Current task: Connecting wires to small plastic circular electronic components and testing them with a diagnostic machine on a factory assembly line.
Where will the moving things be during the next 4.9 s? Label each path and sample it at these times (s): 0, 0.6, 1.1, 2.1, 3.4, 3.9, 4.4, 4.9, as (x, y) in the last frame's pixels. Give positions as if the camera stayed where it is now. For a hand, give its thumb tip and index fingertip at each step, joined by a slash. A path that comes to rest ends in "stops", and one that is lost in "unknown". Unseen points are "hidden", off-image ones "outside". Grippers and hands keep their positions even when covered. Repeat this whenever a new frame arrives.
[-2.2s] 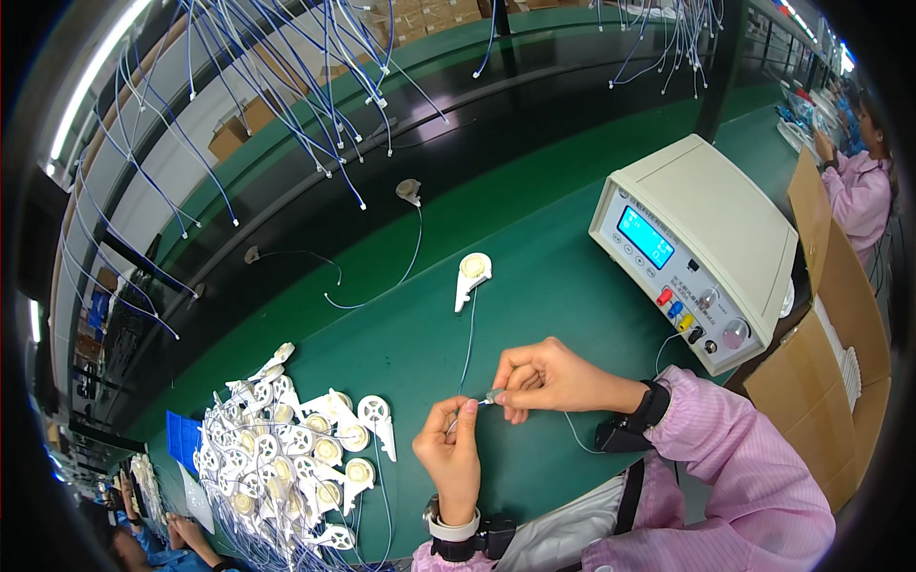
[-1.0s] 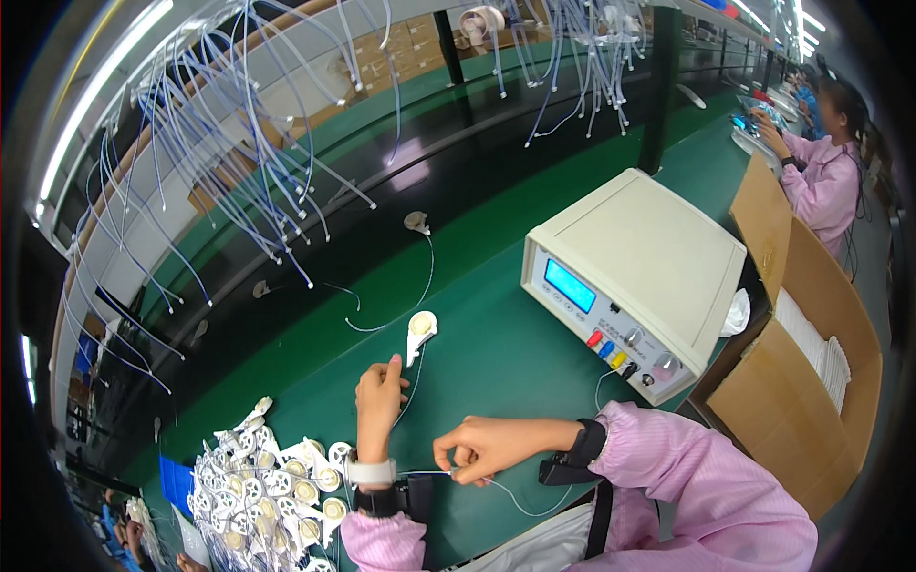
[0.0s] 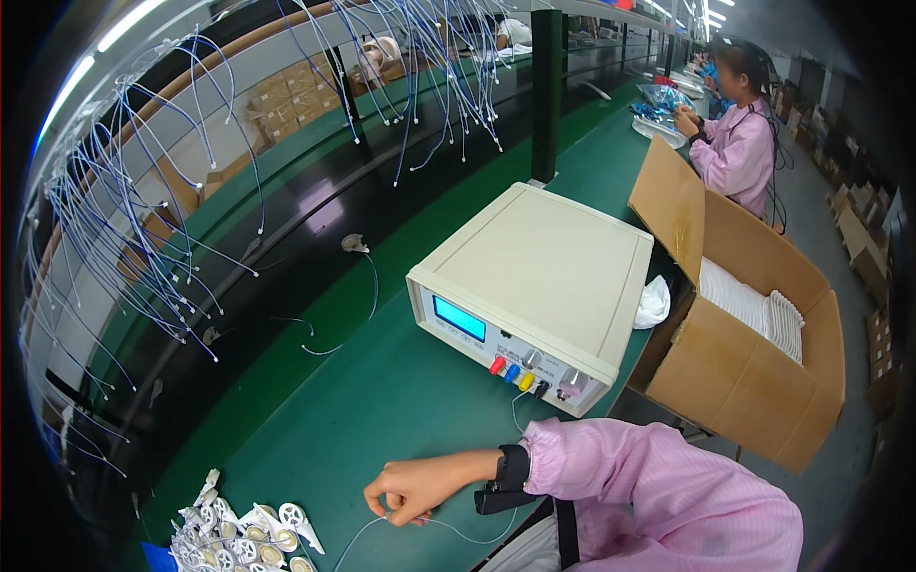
white round component with blue wire: (232, 390) (211, 379) (140, 351) stops
white round component with blue wire: (210, 335) (210, 335) (210, 335) (273, 354) (242, 381) (225, 438) (296, 492) hidden
thin test lead with connector: (392, 516) (390, 507) (389, 508) (386, 509) (387, 494) (464, 564) (497, 563) (441, 555)
right hand: (403, 521)/(395, 515) (397, 508)/(395, 506) (395, 506)/(378, 508) (392, 515)/(376, 510) (395, 500)/(379, 496) (474, 571)/(466, 567) outside (449, 563)/(451, 565)

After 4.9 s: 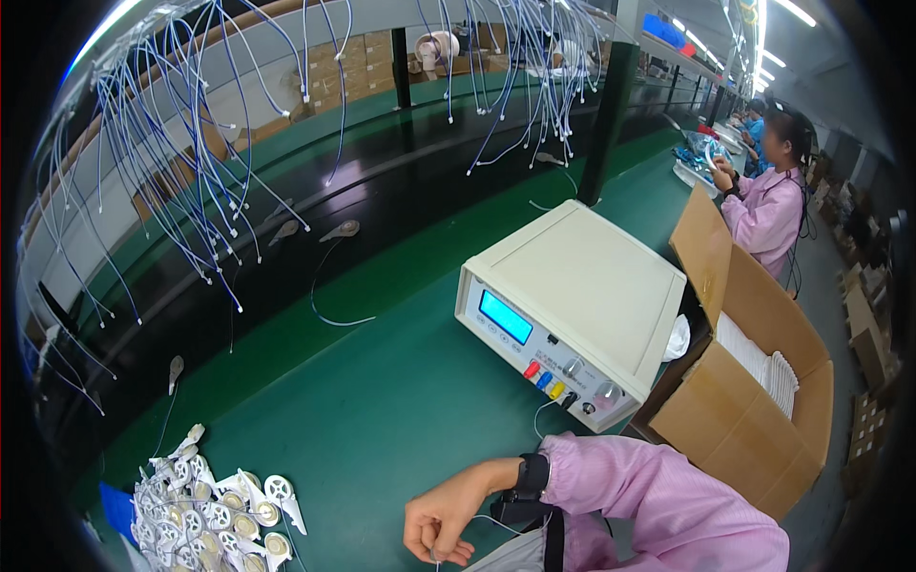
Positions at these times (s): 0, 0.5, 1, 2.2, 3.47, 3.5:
white round component with blue wire: hidden hidden hidden (279, 332) (303, 321) (302, 321)
thin test lead with connector: (435, 552) (432, 560) (433, 563) (387, 512) stops
right hand: (443, 562)/(443, 563) (440, 565)/(439, 565) (438, 566)/(440, 567) (395, 519)/(397, 510) stops

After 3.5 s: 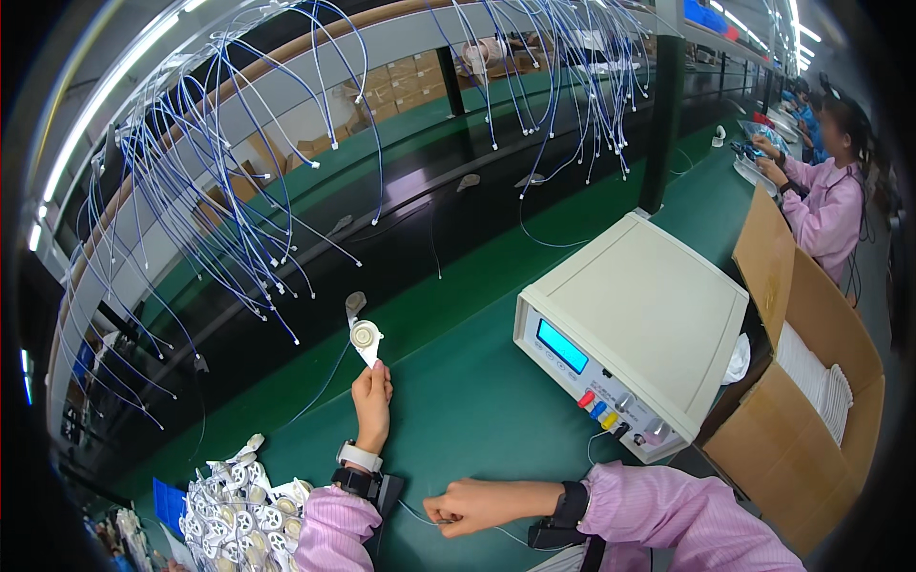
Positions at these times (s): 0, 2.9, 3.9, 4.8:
left hand: (376, 361)/(389, 380) (377, 361)/(388, 380) (377, 362)/(389, 383) (516, 258)/(494, 253)
right hand: (444, 530)/(445, 518) (446, 531)/(446, 519) (450, 531)/(452, 521) (420, 503)/(411, 492)

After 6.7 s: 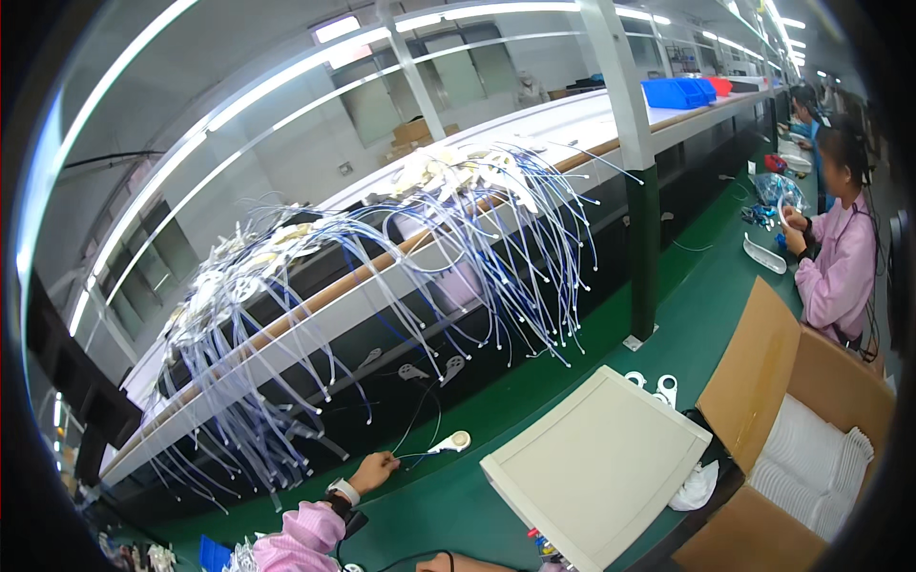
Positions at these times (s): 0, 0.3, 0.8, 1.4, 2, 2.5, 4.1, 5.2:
white round component with blue wire: (455, 442) (451, 482) (451, 482) (451, 482) (451, 482) (451, 482) hidden hidden
white round component with blue wire: (411, 372) (411, 372) (411, 372) (411, 372) hidden hidden (469, 420) (226, 557)
left hand: (399, 462)/(396, 466) (424, 423)/(414, 417) (472, 395)/(466, 382) (498, 363)/(506, 360) (501, 371)/(490, 370) (455, 373)/(450, 353) (381, 371)/(378, 363) (255, 540)/(264, 550)
right hand: outside outside outside outside outside outside (451, 570)/(459, 566) (450, 567)/(446, 568)

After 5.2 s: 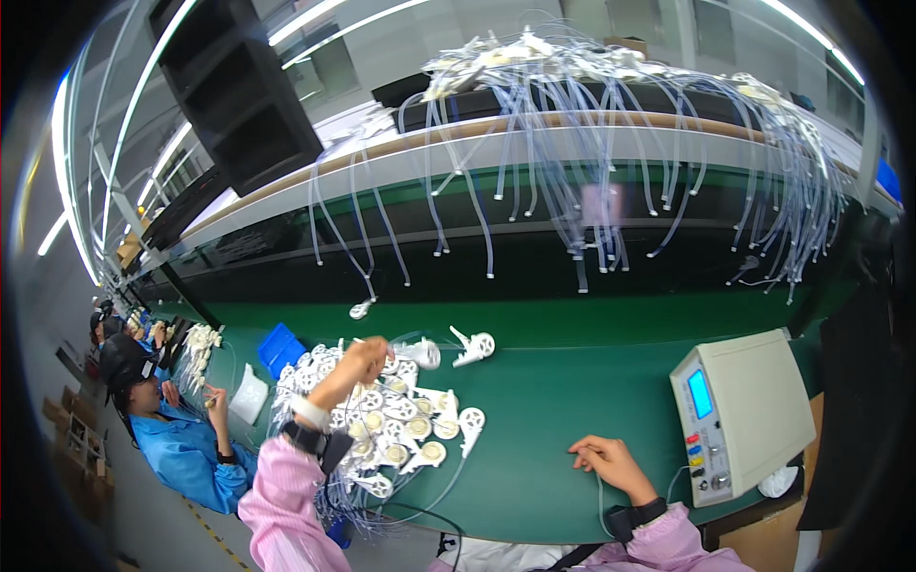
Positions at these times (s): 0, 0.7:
thin test lead with connector: (584, 456) (601, 449)
left hand: (384, 346)/(389, 361) (377, 417)/(361, 390)
right hand: (581, 451)/(573, 451) (599, 443)/(591, 446)

